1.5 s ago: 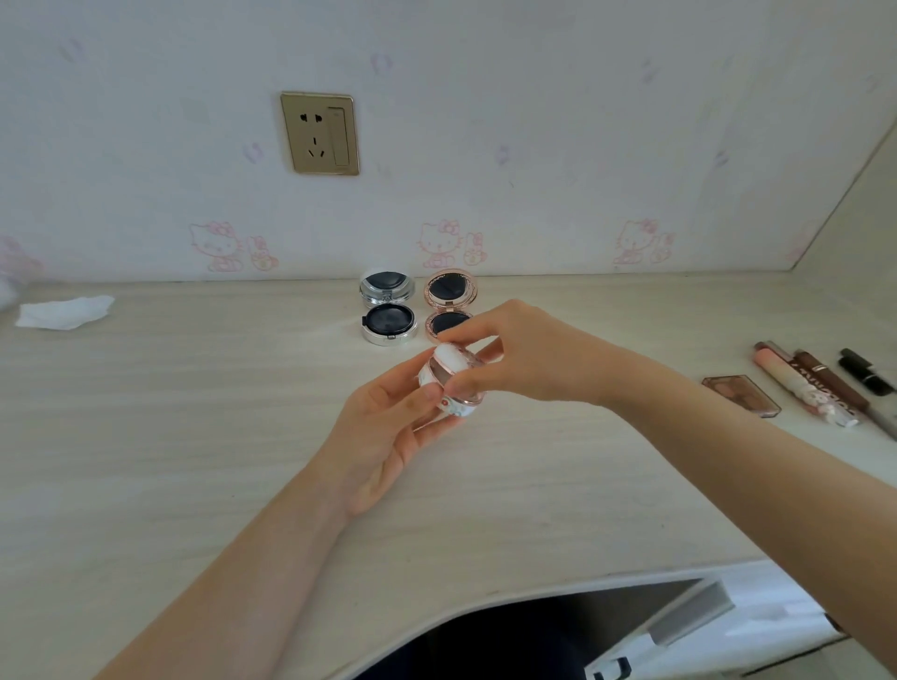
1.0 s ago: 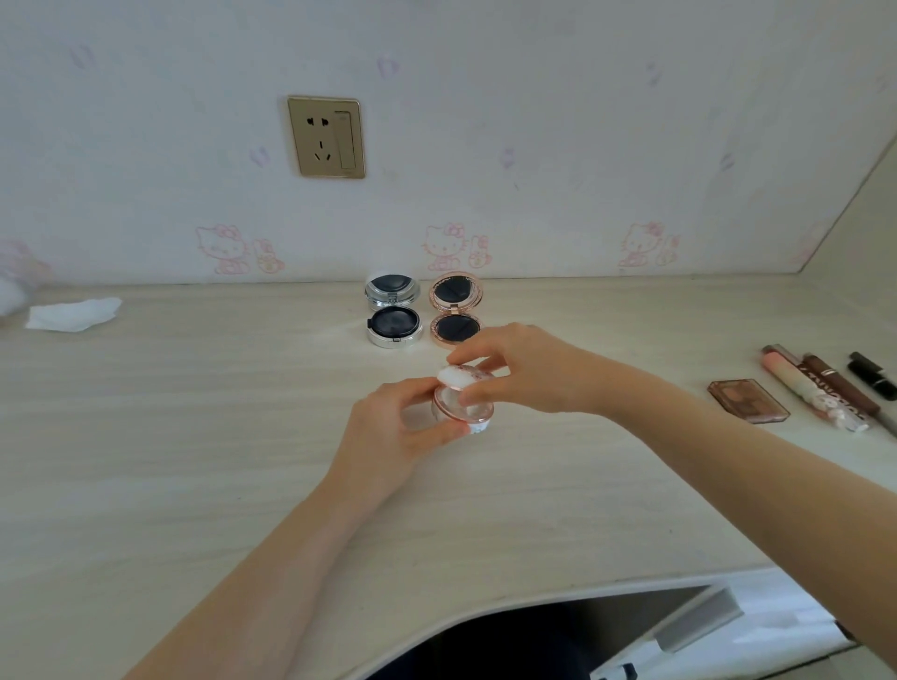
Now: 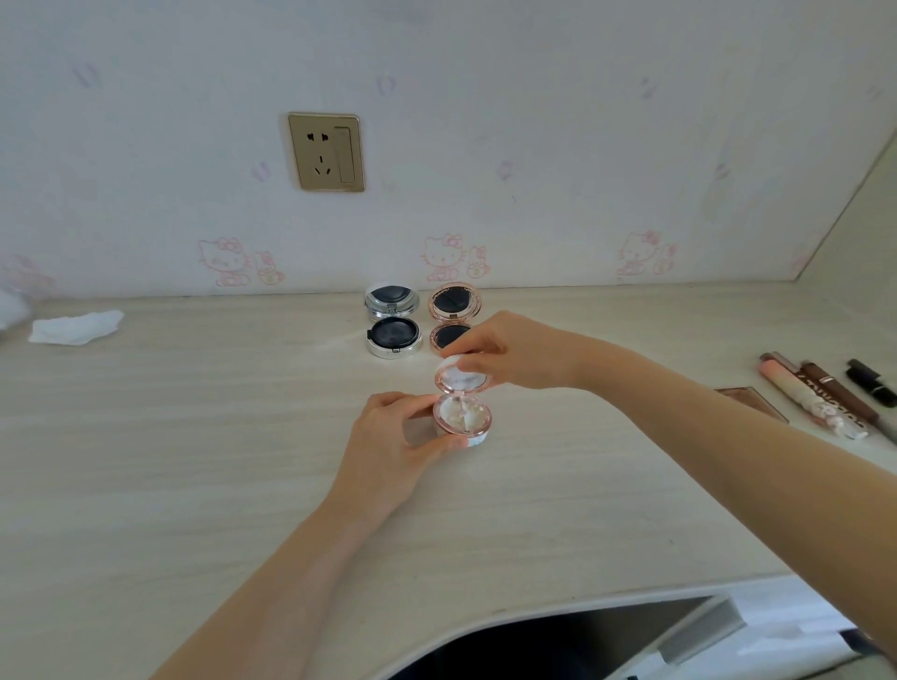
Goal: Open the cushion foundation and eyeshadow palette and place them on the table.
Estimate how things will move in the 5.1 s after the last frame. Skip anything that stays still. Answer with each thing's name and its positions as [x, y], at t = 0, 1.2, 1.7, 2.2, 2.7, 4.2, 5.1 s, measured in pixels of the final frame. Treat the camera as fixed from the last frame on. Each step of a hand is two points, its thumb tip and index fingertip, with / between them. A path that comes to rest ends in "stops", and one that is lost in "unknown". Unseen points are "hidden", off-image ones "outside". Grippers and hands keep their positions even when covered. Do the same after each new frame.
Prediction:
small white and rose-gold round compact: [462, 408] [481, 409] [522, 387] [532, 346] [514, 327] stops
left hand: [471, 441]/[455, 399] [494, 441]/[475, 406] [532, 407]/[505, 377] [506, 388]/[499, 384] [507, 364]/[503, 346] [699, 423]/[679, 389] [742, 422]/[708, 370]
right hand: [464, 359]/[481, 369] [490, 433]/[490, 378] [530, 410]/[541, 354] [531, 364]/[545, 323] [520, 344]/[526, 303] [771, 421]/[758, 388] [754, 423]/[729, 388]

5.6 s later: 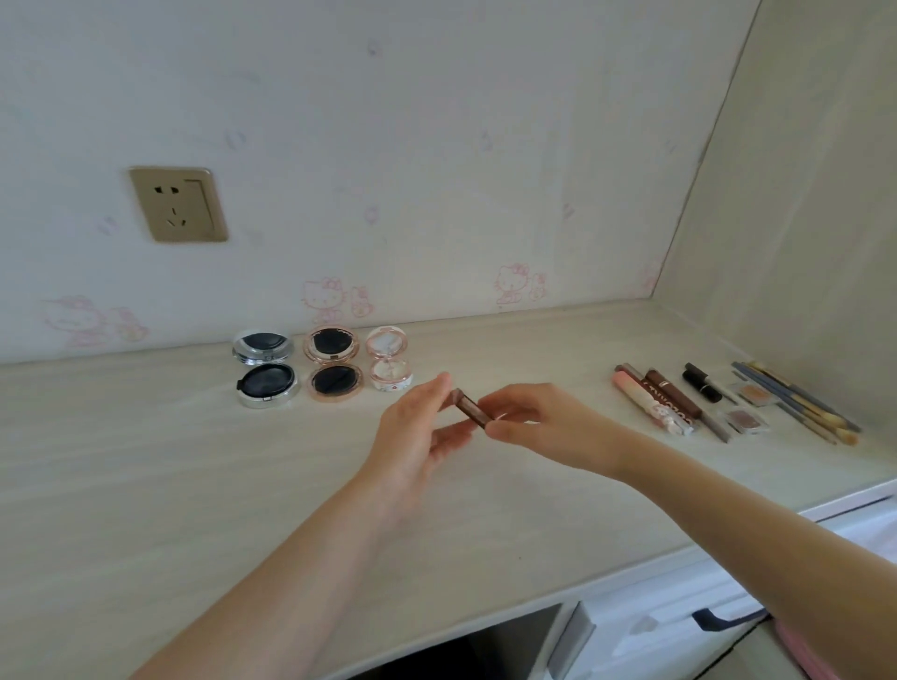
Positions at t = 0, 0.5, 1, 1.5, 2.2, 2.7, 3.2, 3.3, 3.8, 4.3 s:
brown four-shade eyeshadow palette: [472, 409] [340, 423] [273, 450] [273, 465] [279, 464] [271, 478] [271, 481] [273, 481] [257, 454] [258, 435]
left hand: [452, 380]/[459, 388] [321, 402]/[354, 417] [254, 442]/[294, 442] [249, 450]/[293, 454] [267, 495]/[260, 444] [258, 501]/[251, 457] [260, 499]/[257, 464] [260, 500]/[259, 468] [245, 467]/[250, 443] [245, 453]/[241, 425]
right hand: [485, 425]/[472, 411] [354, 448]/[330, 406] [262, 491]/[260, 428] [295, 427]/[273, 424] [296, 402]/[296, 417] [279, 421]/[263, 429] [314, 439]/[298, 421] [313, 438]/[297, 426] [283, 415]/[272, 413] [284, 402]/[280, 402]

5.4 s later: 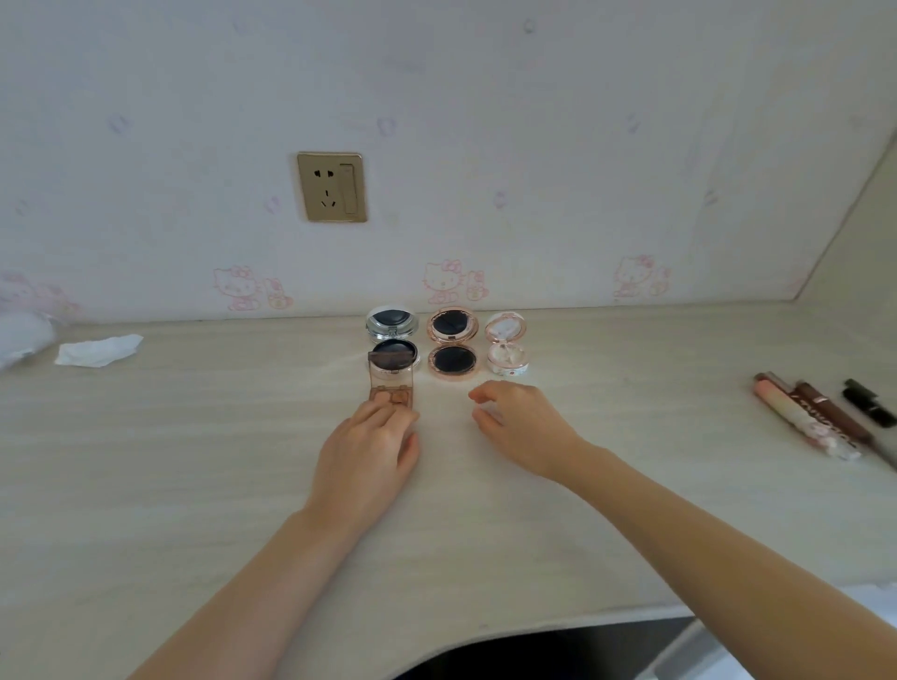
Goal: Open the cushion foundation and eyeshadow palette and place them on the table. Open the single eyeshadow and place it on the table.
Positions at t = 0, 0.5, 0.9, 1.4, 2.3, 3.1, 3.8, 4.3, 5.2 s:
mauve single eyeshadow in clear case: hidden outside outside outside outside [846, 396] [604, 414] [506, 428] [494, 427]
left hand: [409, 444]/[412, 428] [611, 454]/[615, 422] [745, 457]/[745, 443] [894, 444]/[881, 436] outside [827, 381]/[839, 395] [609, 398]/[620, 408] [499, 415]/[519, 416] [499, 455]/[487, 395]
right hand: [479, 406]/[473, 391] [684, 454]/[670, 425] [842, 469]/[824, 443] outside outside [853, 422]/[855, 381] [598, 438]/[600, 380] [503, 452]/[507, 407] [488, 421]/[492, 406]

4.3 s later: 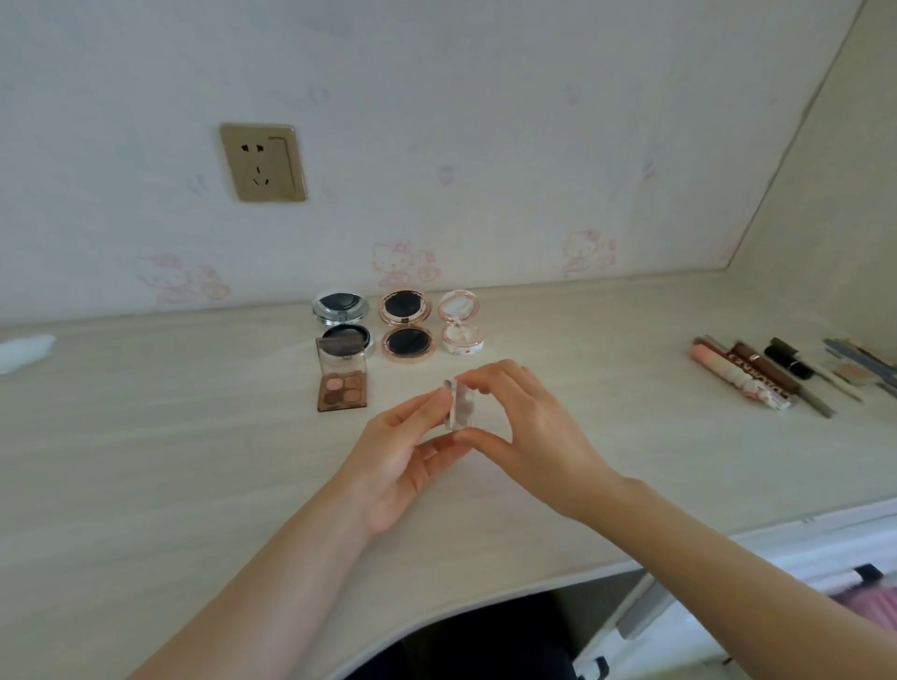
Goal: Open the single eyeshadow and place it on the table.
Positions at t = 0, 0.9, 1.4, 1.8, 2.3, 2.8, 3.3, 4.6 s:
mauve single eyeshadow in clear case: [458, 405] [448, 406] [441, 407] [439, 412] [428, 407] [433, 411] [428, 424] [413, 388]
left hand: [450, 392]/[471, 393] [452, 433]/[438, 374] [426, 402]/[442, 390] [428, 405]/[442, 397] [415, 394]/[433, 394] [414, 419]/[408, 404] [412, 437]/[412, 436] [395, 396]/[393, 395]
right hand: [456, 429]/[459, 384] [440, 399]/[445, 385] [432, 422]/[428, 379] [449, 381]/[440, 378] [456, 372]/[442, 363] [449, 379]/[439, 370] [434, 390]/[422, 383] [436, 362]/[426, 337]

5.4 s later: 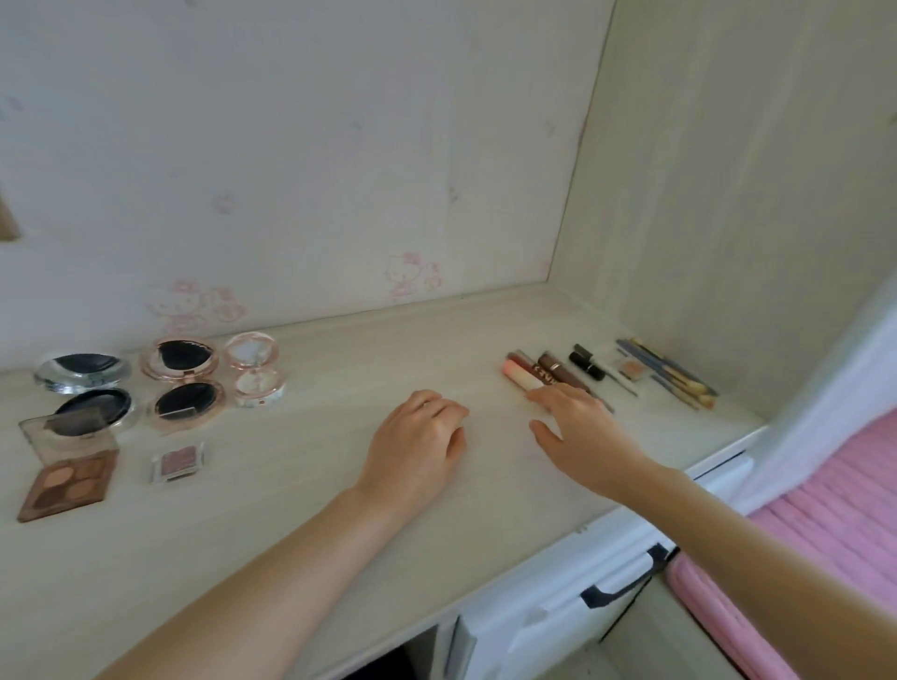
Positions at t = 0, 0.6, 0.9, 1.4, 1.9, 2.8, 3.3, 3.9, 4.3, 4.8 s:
orange single eyeshadow in clear case: [632, 369] [632, 369] [635, 361] [639, 347] [581, 325] [256, 447] [109, 509] [116, 523] [125, 527] [120, 530]
left hand: [455, 430]/[463, 414] [622, 374]/[613, 357] [643, 365]/[615, 365] [648, 348]/[632, 341] [574, 313]/[586, 321] [244, 451]/[267, 418] [79, 507]/[113, 475] [87, 526]/[140, 494] [89, 536]/[149, 505] [86, 529]/[152, 505]
right hand: [531, 417]/[525, 389] [662, 381]/[638, 349] [644, 383]/[623, 348] [648, 365]/[638, 337] [587, 342]/[585, 308] [246, 474]/[236, 412] [115, 536]/[94, 470] [88, 571]/[89, 482] [115, 560]/[86, 491] [145, 486]/[113, 475]

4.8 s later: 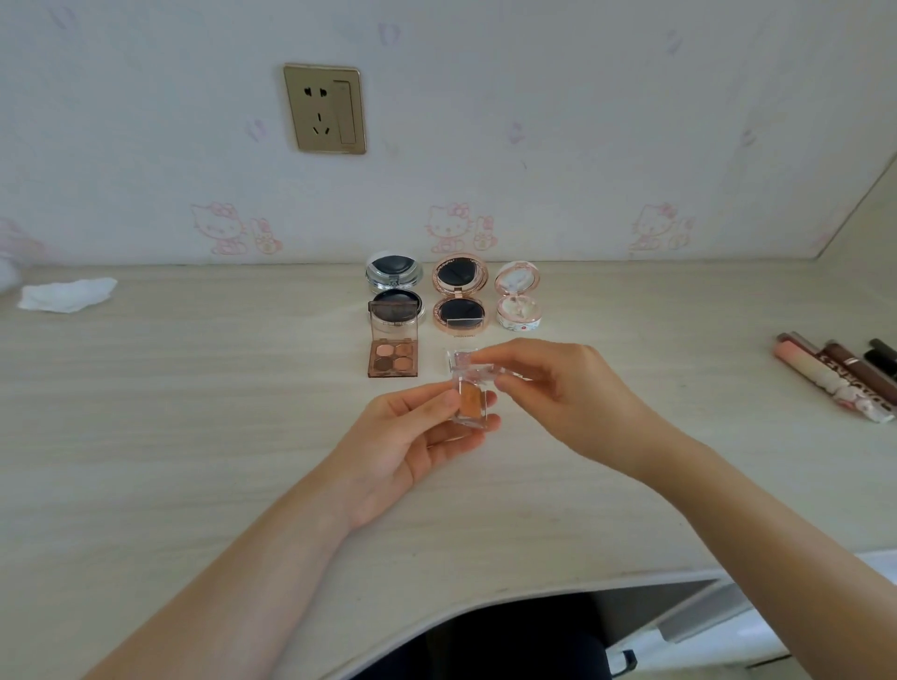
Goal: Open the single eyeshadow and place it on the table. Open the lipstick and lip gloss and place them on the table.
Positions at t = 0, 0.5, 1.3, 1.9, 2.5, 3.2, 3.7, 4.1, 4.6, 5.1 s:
orange single eyeshadow in clear case: [471, 402] [475, 394] [528, 419] [532, 375] [529, 363] stops
left hand: [460, 394]/[488, 389] [454, 388]/[470, 387] [517, 435]/[515, 437] [514, 389]/[520, 388] [521, 373]/[516, 378] [615, 400]/[614, 400] [788, 415]/[787, 410] [812, 389]/[829, 372] [860, 346]/[845, 327] [862, 339]/[852, 318]
right hand: [495, 372]/[469, 357] [508, 368]/[489, 356] [547, 385]/[528, 380] [547, 348]/[538, 339] [545, 339]/[530, 323] [687, 378]/[669, 358] [874, 432]/[853, 409] outside/[885, 395] outside/[894, 375] outside

